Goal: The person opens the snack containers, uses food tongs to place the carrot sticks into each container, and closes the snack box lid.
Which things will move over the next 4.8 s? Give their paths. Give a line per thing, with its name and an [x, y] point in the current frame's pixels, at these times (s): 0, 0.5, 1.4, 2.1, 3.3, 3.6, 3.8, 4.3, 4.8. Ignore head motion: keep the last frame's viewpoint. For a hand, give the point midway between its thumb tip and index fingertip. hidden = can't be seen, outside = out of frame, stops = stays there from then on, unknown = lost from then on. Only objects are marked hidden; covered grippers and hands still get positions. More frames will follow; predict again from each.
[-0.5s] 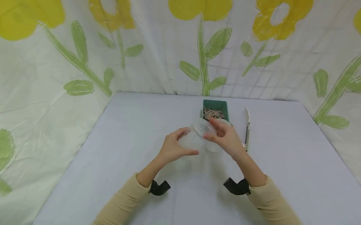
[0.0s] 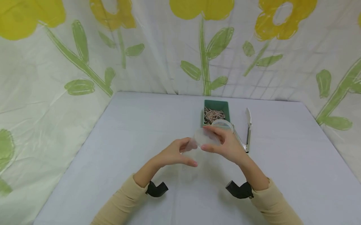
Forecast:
clear plastic jar: [195, 149] [193, 174] [185, 133] [190, 134] stops
clear round jar lid: [206, 138] [205, 159] [202, 153] [189, 166] [188, 170] stops
clear plastic jar: [220, 133] [220, 133] [220, 133] [220, 133] [218, 138] [223, 142] [214, 152] [198, 180] [192, 162]
clear round jar lid: [222, 127] [222, 127] [222, 127] [222, 127] [222, 129] [231, 132] [226, 140] [212, 165] [206, 149]
left hand: [196, 153] [195, 172] [183, 133] [186, 136] [178, 135] [167, 133] [175, 144] [200, 176] [193, 162]
right hand: [200, 136] [198, 160] [195, 151] [185, 164] [220, 129] [227, 133] [222, 141] [211, 164] [207, 148]

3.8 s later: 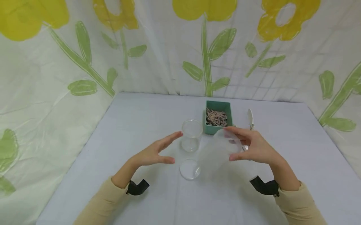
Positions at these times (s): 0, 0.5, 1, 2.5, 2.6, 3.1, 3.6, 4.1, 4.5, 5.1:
clear plastic jar: [217, 153] [202, 180] [195, 162] [197, 154] [197, 153] [199, 161] [202, 176] [213, 153] [219, 143] [219, 140]
clear round jar lid: [228, 141] [215, 166] [208, 150] [210, 145] [209, 145] [213, 154] [217, 165] [237, 136] [245, 141] [225, 167]
left hand: [177, 145] [202, 177] [195, 162] [193, 156] [193, 155] [197, 165] [203, 179] [211, 158] [217, 143] [216, 140]
right hand: [224, 142] [213, 165] [209, 149] [206, 140] [205, 141] [204, 151] [211, 163] [231, 133] [240, 138] [222, 167]

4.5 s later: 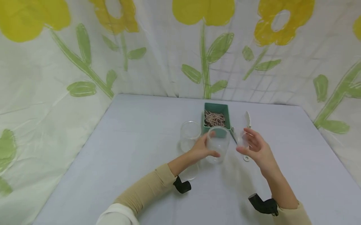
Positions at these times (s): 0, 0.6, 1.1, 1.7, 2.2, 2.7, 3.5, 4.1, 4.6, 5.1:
clear plastic jar: [190, 136] [190, 136] [190, 136] [190, 136] [190, 136] [190, 136] [187, 132] [189, 129] [190, 128] [192, 127]
clear round jar lid: [243, 142] [223, 168] [215, 170] stops
metal food tongs with white tips: [244, 137] [244, 137] [244, 137] [244, 137] [244, 140] [249, 127] [243, 114] [235, 113] [234, 115] [238, 116]
left hand: [215, 144] [214, 141] [214, 141] [208, 148] [195, 160] [183, 140] [183, 133] [184, 132] unknown
right hand: [238, 139] [219, 168] [211, 172] [222, 159] [240, 138] [247, 131] [238, 114] [228, 120] [231, 118] [235, 118]

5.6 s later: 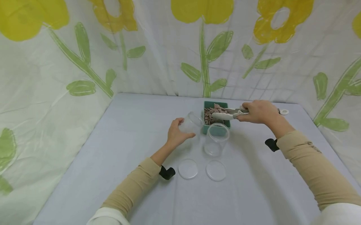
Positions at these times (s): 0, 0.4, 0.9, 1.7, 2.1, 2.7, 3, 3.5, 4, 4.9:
clear plastic jar: [191, 124] [190, 122] [189, 122] [182, 128] [186, 130] [186, 131] [186, 131] [187, 131] [189, 126] [186, 129]
metal food tongs with white tips: [241, 113] [240, 109] [229, 112] [230, 97] [234, 111] [230, 114] [231, 115] [238, 112] [233, 108] [232, 110]
bunch of brownish snack sticks: [216, 111] [213, 107] [199, 114] [188, 138] [185, 137] [186, 139] [186, 139] [186, 139] [186, 136] hidden
bunch of brownish snack sticks: hidden hidden hidden hidden hidden hidden [210, 113] [213, 109] [201, 104] hidden
left hand: [187, 126] [186, 124] [185, 124] [179, 126] [182, 131] [183, 131] [184, 131] [184, 130] [186, 125] [183, 129]
right hand: [240, 115] [239, 113] [226, 116] [226, 101] [233, 112] [228, 117] [231, 120] [237, 116] [234, 114] [230, 116]

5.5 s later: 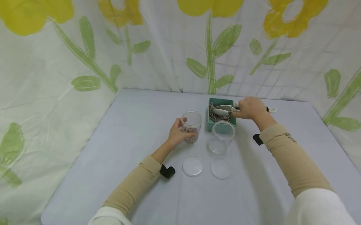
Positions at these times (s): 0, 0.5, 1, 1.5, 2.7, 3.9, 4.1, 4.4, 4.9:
metal food tongs with white tips: [236, 110] [246, 105] [229, 107] [229, 110] [238, 103] [239, 109] [238, 110] [239, 111] [243, 110]
bunch of brownish snack sticks: [214, 109] [218, 103] [194, 107] hidden hidden hidden hidden hidden hidden
left hand: [188, 126] [190, 125] [190, 125] [190, 125] [220, 135] stops
right hand: [237, 114] [244, 106] [227, 110] [226, 113] [232, 104] [238, 112] [238, 115] [239, 117] [244, 116]

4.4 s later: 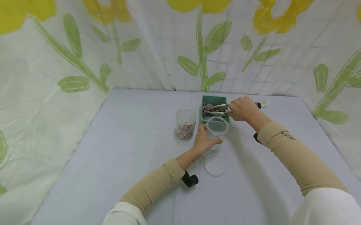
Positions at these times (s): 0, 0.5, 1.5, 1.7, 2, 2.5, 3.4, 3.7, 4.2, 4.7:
metal food tongs with white tips: [231, 108] [236, 107] [254, 117] [253, 115] [248, 110] [243, 103] [227, 108] [228, 109] [242, 106] [243, 117]
bunch of brownish snack sticks: [209, 109] [210, 107] [220, 116] [219, 119] [216, 125] [212, 133] stops
bunch of brownish snack sticks: hidden hidden hidden hidden hidden hidden [208, 106] [209, 106] [216, 100] [212, 107]
right hand: [232, 114] [237, 113] [254, 123] [252, 122] [249, 115] [239, 104] [226, 113] [227, 113] [243, 112] [246, 120]

